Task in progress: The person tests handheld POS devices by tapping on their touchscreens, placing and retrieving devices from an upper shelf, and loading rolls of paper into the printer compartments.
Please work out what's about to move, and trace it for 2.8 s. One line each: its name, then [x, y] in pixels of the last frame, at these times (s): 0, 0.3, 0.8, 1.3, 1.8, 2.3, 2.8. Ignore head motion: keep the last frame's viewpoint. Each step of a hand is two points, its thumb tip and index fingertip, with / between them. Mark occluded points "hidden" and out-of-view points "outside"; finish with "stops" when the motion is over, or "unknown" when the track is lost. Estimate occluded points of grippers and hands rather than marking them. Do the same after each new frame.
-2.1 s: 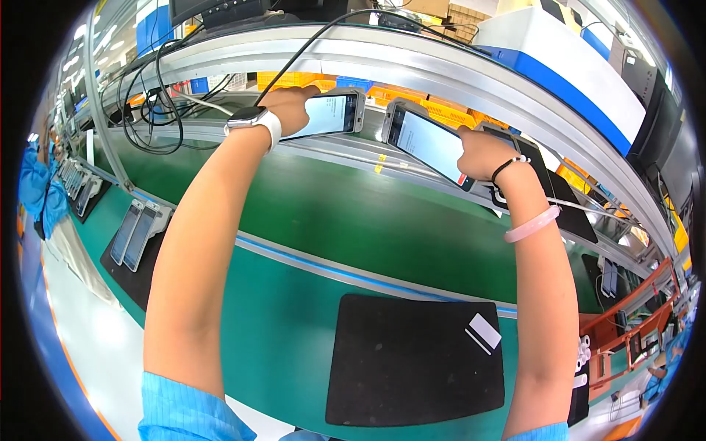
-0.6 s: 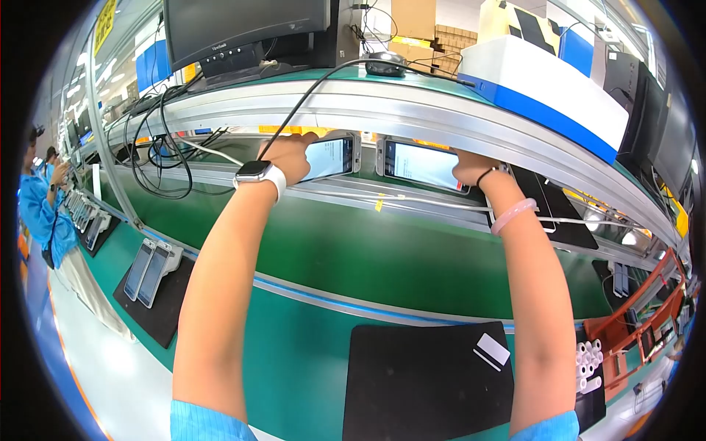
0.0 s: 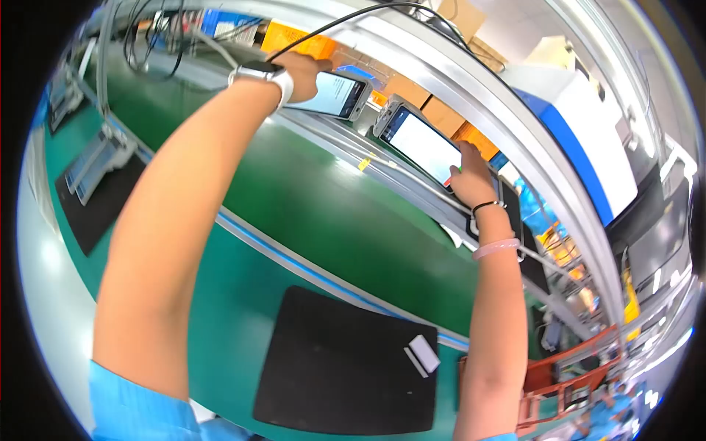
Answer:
left hand: [304, 80]/[327, 68] [298, 80]/[325, 67] [299, 81]/[324, 64] [301, 81]/[324, 66] [305, 84]/[325, 69] [311, 85]/[329, 68] [305, 71]/[316, 52]

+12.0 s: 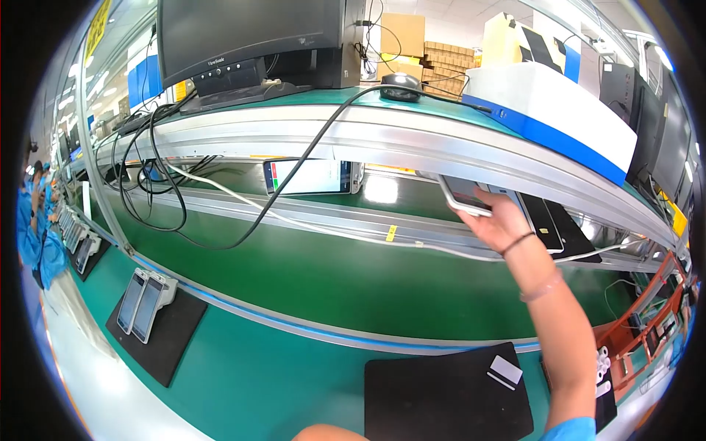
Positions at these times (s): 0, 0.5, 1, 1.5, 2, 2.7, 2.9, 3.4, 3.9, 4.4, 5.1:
white handheld POS terminal: [312, 176] [312, 176] [312, 176] [314, 174] [310, 174] [313, 176] [319, 180] [427, 256] [402, 419] [404, 418] [403, 411]

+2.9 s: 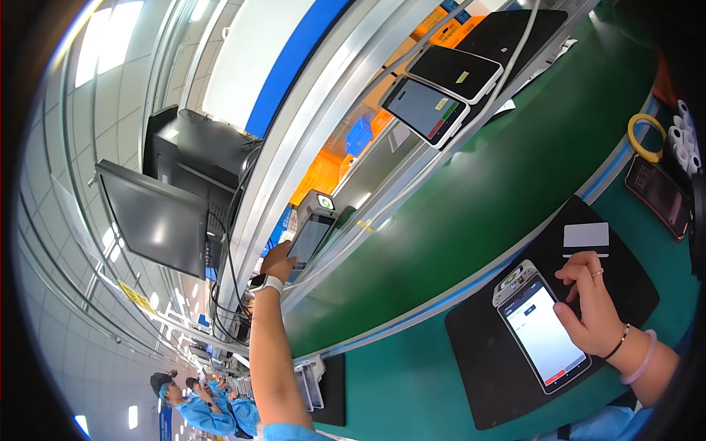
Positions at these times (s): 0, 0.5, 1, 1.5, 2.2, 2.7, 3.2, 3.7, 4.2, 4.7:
white handheld POS terminal: [310, 235] [343, 249] [475, 369] [474, 368] [461, 364] stops
white handheld POS terminal: [541, 327] [541, 327] [541, 327] [541, 327] [541, 327] [541, 327] [541, 327] [545, 401] [545, 426] [547, 415]
left hand: [295, 256]/[287, 244] [314, 305]/[308, 295] [476, 403]/[478, 381] [464, 406]/[467, 388] [424, 310]/[428, 312] [489, 294]/[494, 290] [501, 296]/[499, 279] outside/[482, 397] [496, 419]/[529, 396] [509, 341]/[490, 382]
right hand: [558, 311]/[561, 277] [562, 301]/[562, 276] [559, 295]/[558, 275] [566, 281]/[563, 263] [592, 264]/[585, 231] [582, 259]/[584, 250] [593, 251]/[593, 231] [501, 424]/[514, 325] outside/[513, 393] unknown

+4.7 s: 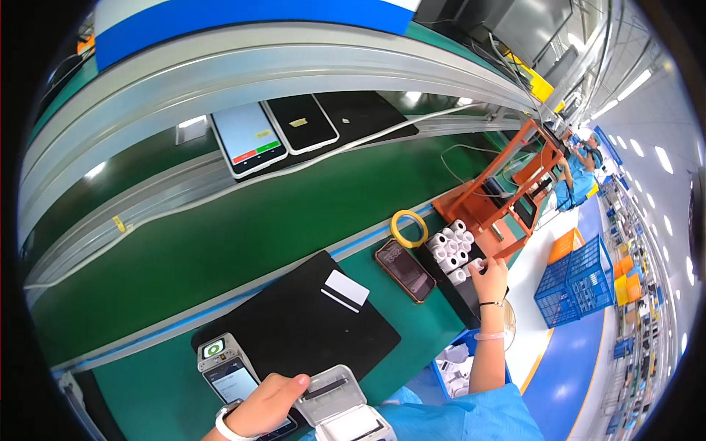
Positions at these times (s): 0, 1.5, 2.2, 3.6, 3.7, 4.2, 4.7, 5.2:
white handheld POS terminal: [347, 419] [295, 379] [331, 394] [351, 411] [347, 410] [343, 389] [305, 360] [296, 351]
small white paper roll: [477, 267] [328, 390] [351, 416] hidden hidden hidden hidden hidden
white paper receipt: hidden hidden hidden hidden hidden [342, 365] [276, 299] [258, 290]
left hand: [301, 374]/[290, 406] [336, 406]/[309, 376] [324, 390]/[319, 353] outside/[327, 401] [320, 440]/[320, 398] [318, 401]/[315, 365] [270, 338]/[267, 323] [184, 370]/[181, 343]
right hand: [474, 268]/[483, 267] [339, 411]/[341, 386] [379, 422]/[374, 413] [344, 437]/[351, 438] [342, 433]/[352, 434] [346, 374]/[339, 347] [306, 311]/[294, 309] [290, 331]/[282, 300]

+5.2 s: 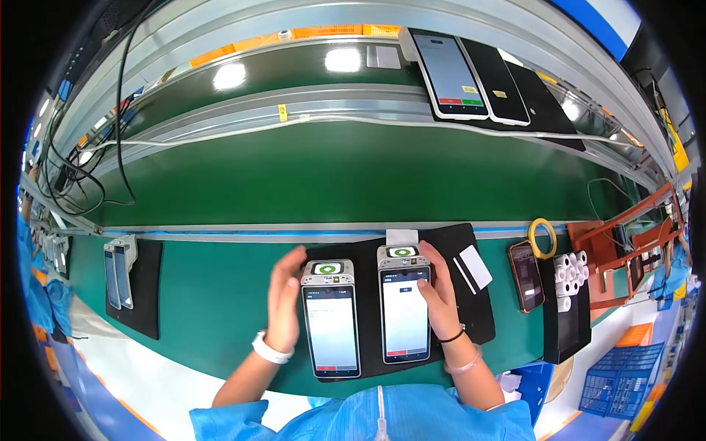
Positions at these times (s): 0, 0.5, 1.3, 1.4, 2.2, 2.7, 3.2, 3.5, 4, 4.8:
white handheld POS terminal: [331, 322] [331, 322] [331, 322] [331, 322] [345, 318] [283, 87] [257, 65] [252, 68] stops
white paper receipt: [402, 237] [402, 237] [402, 237] [402, 237] [402, 237] [402, 237] [402, 237] [402, 237] [405, 208] [529, 396]
left hand: [291, 276]/[297, 250] [295, 279]/[316, 265] [290, 273]/[306, 253] [293, 275]/[307, 253] [333, 341]/[325, 325] [235, 131]/[236, 99] [241, 67]/[237, 44] [306, 149]/[300, 115] [394, 254]/[391, 231] [395, 254]/[398, 238]
right hand: [417, 283]/[424, 250] [414, 277]/[415, 244] [435, 273]/[424, 244] [433, 274]/[424, 244] [451, 280]/[443, 253] [443, 279]/[436, 258] [439, 278]/[432, 263] [441, 276]/[438, 258] [402, 200]/[401, 193] [525, 407]/[531, 402]

